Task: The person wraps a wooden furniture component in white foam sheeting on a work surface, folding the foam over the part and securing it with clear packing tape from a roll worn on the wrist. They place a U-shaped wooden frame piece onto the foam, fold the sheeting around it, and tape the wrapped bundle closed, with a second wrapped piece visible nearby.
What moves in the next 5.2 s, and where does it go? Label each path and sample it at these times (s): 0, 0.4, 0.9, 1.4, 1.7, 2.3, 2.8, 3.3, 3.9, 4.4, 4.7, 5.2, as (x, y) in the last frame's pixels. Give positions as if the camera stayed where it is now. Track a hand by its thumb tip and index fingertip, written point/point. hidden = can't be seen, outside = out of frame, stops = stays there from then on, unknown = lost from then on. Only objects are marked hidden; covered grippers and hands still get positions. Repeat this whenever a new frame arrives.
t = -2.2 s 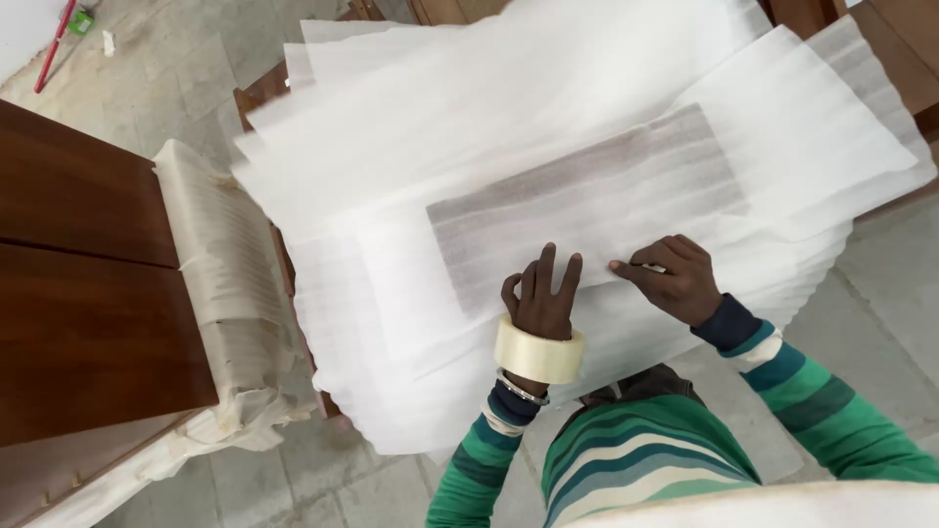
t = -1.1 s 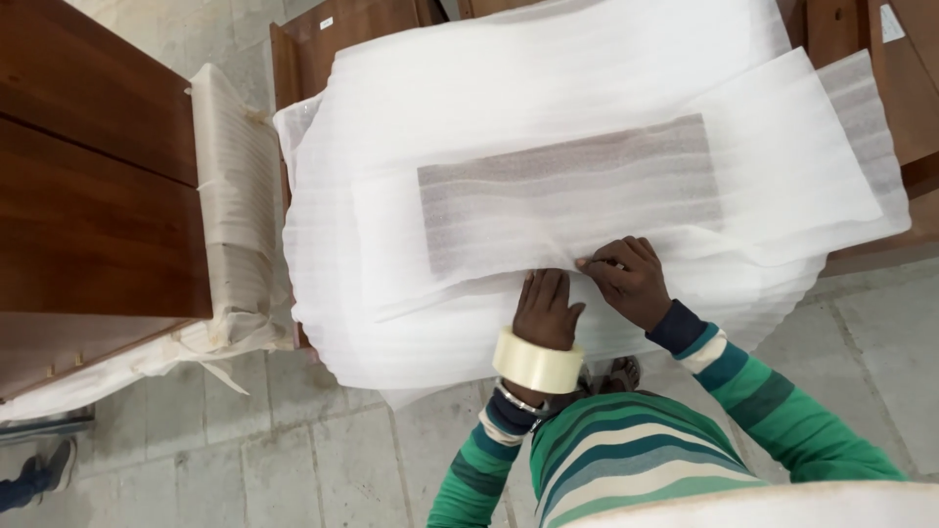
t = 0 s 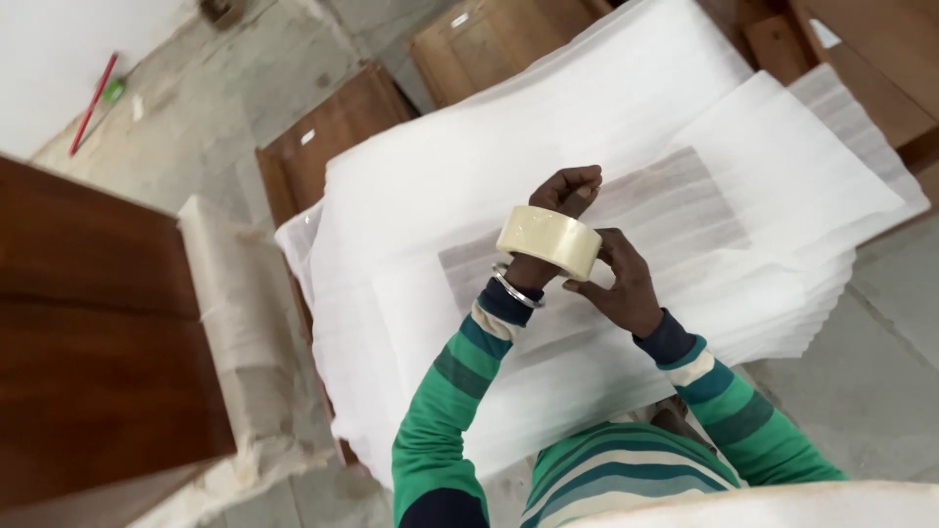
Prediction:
roll of clear packing tape: (549, 242) (583, 207) (580, 214) (581, 211) (584, 210) (590, 254) (577, 254) (651, 362) (632, 353) (626, 353) (617, 340) (628, 335)
left hand: (590, 190)/(598, 172) (570, 265)/(587, 241) (537, 193)/(534, 189) (552, 188)/(543, 162) (561, 157)/(554, 163) (551, 182)/(539, 194) (545, 207)/(556, 190) (548, 197)/(551, 184) (549, 349)/(556, 309) (579, 331)/(587, 312) (587, 277)/(590, 272) (613, 294)/(618, 279)
right hand: (565, 283)/(579, 235) (586, 252)/(613, 217) (588, 250)/(615, 216) (585, 248)/(614, 210) (575, 252)/(612, 205) (572, 278)/(585, 228) (565, 261)/(569, 220) (648, 339)/(639, 333) (626, 334)/(622, 327) (609, 327)/(607, 317) (600, 308)/(615, 286) (610, 300)/(614, 288)

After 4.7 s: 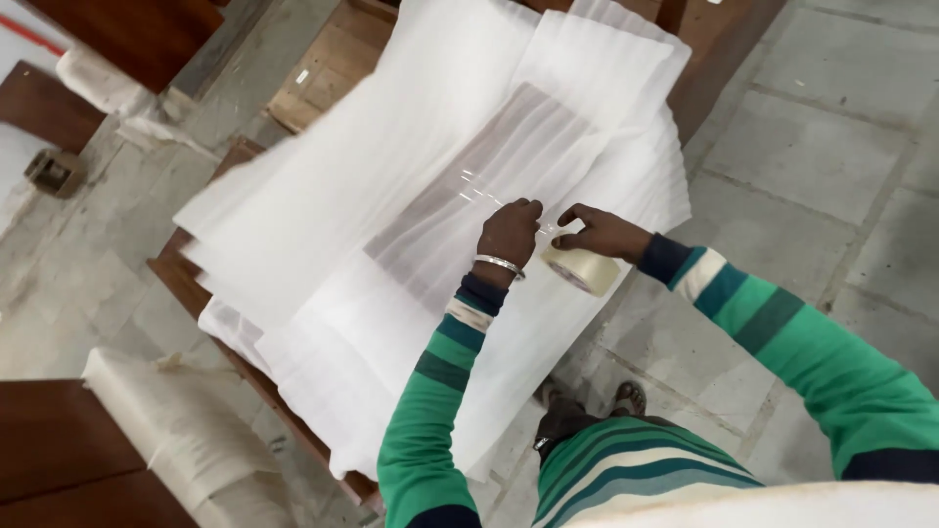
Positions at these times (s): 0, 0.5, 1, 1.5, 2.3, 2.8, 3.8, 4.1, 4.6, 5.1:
roll of clear packing tape: (581, 268) (589, 265) (593, 260) (596, 249) (593, 244) (601, 283) (506, 162) (508, 160) (509, 167) (502, 155)
left hand: (535, 221)/(535, 217) (562, 231)/(561, 219) (569, 232)/(564, 214) (567, 218)/(567, 209) (554, 215)/(550, 216) (545, 217)/(551, 197) (580, 317)/(570, 279) (577, 280)/(563, 255) (564, 281)/(547, 265) (526, 320)/(512, 311)
right hand: (556, 245)/(561, 227) (563, 240)/(562, 233) (574, 226)/(570, 225) (570, 221)/(576, 217) (559, 224)/(561, 220) (581, 272)/(584, 269) (511, 197)/(492, 184) (513, 197)/(496, 180) (524, 209)/(480, 192) (475, 231)/(441, 219)

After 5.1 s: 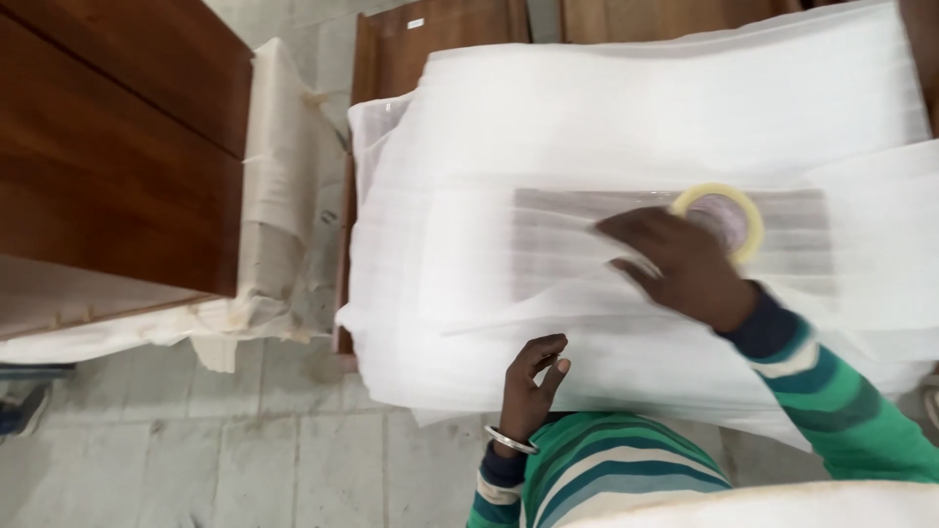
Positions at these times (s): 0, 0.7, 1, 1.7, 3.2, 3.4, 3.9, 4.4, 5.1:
roll of clear packing tape: (714, 227) (714, 227) (714, 227) (714, 227) (706, 236) (702, 230) (551, 230) (537, 236) (546, 236)
left hand: (570, 364)/(567, 343) (565, 319)/(525, 286) (565, 318)/(524, 286) (548, 302)/(526, 273) (539, 277)/(515, 242) (539, 276)/(520, 245) (534, 273)/(515, 260) (485, 250)/(502, 234) (488, 252)/(500, 243)
right hand: (614, 266)/(598, 228) (515, 229)/(506, 211) (518, 272)/(526, 254) (521, 260)/(526, 248) (706, 282)/(705, 238) (698, 279)/(697, 240) (524, 222)/(547, 205) (491, 246)/(530, 235) (500, 237)/(512, 232)

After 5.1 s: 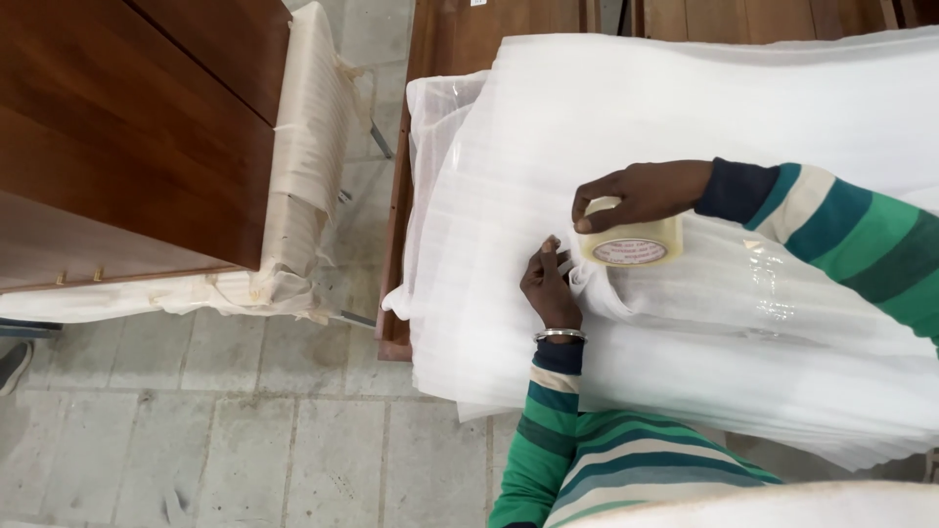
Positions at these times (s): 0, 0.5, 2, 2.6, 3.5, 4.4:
roll of clear packing tape: (629, 235) (642, 235) (838, 268) (827, 250) stops
left hand: (545, 244)/(555, 236) (554, 253)/(544, 240) (798, 307)/(803, 224) (896, 371)/(885, 317) (851, 304)/(886, 276) (898, 275)/(885, 270)
right hand: (580, 231)/(583, 226) (598, 239)/(595, 227) (830, 271)/(793, 229) (873, 328)/(860, 306) (875, 319)/(868, 298) (866, 302)/(907, 268)

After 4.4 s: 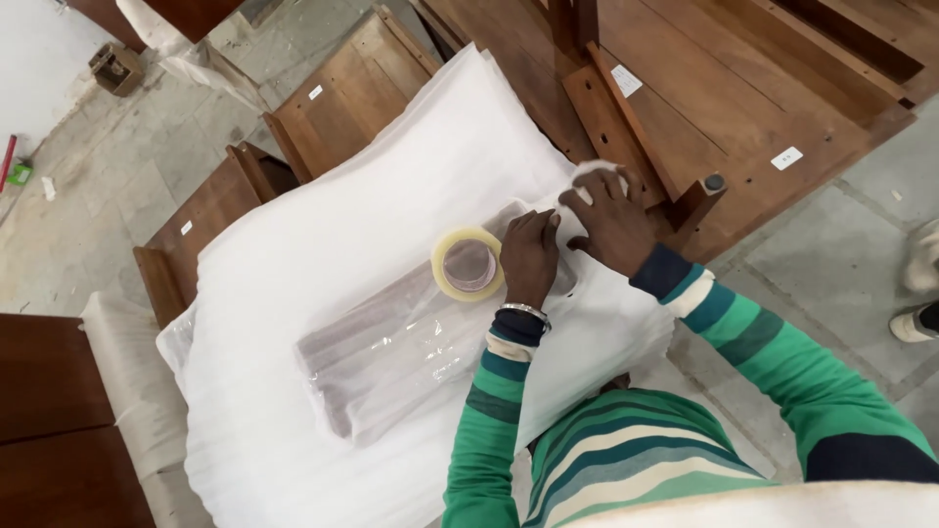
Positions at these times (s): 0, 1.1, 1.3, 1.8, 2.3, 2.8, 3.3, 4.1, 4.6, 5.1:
roll of clear packing tape: (468, 264) (468, 264) (468, 264) (468, 264) (468, 264) (468, 264) (447, 258) (566, 234) (608, 199) (601, 216)
left hand: (556, 217)/(556, 214) (573, 264)/(553, 244) (572, 265)/(552, 246) (554, 283)/(553, 288) (602, 295)/(587, 260) (602, 289)/(538, 255) (598, 273)/(525, 245) (584, 271)/(521, 252) (590, 278)/(530, 256) (590, 299)/(539, 274)
right hand: (570, 242)/(562, 204) (577, 215)/(581, 191) (593, 224)/(593, 188) (506, 247)/(504, 238) (500, 264)/(492, 260) (458, 241)/(445, 208) (453, 269)/(400, 253) (568, 237)/(536, 240) (589, 229)/(584, 222) (575, 239)/(574, 230)

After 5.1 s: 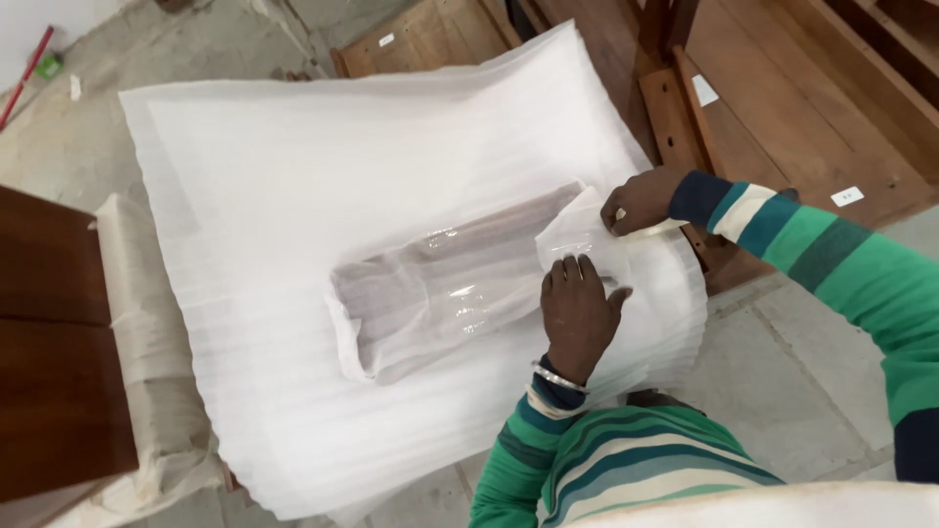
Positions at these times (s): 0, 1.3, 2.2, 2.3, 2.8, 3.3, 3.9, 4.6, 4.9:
roll of clear packing tape: (648, 220) (681, 228) (763, 236) (768, 259) (733, 306) (535, 338) (450, 416) (516, 420) (483, 386)
wooden piece wrapped in white foam: (469, 282) (469, 282) (469, 282) (469, 282) (469, 282) (469, 282) (469, 282) (513, 264) (477, 178)
left hand: (626, 291)/(582, 257) (642, 205)/(642, 202) (607, 189)/(618, 176) (620, 209)/(615, 210) (634, 240)/(634, 219) (531, 323)/(549, 273) (483, 411)/(450, 338) (534, 324)/(516, 312) (485, 299)/(470, 279)
right hand: (618, 237)/(615, 229) (647, 219)/(652, 211) (747, 223)/(761, 210) (762, 249)/(775, 237) (735, 308)/(725, 299) (553, 350)/(539, 338) (509, 258)/(488, 209) (539, 247)/(490, 216) (515, 179)/(489, 139)

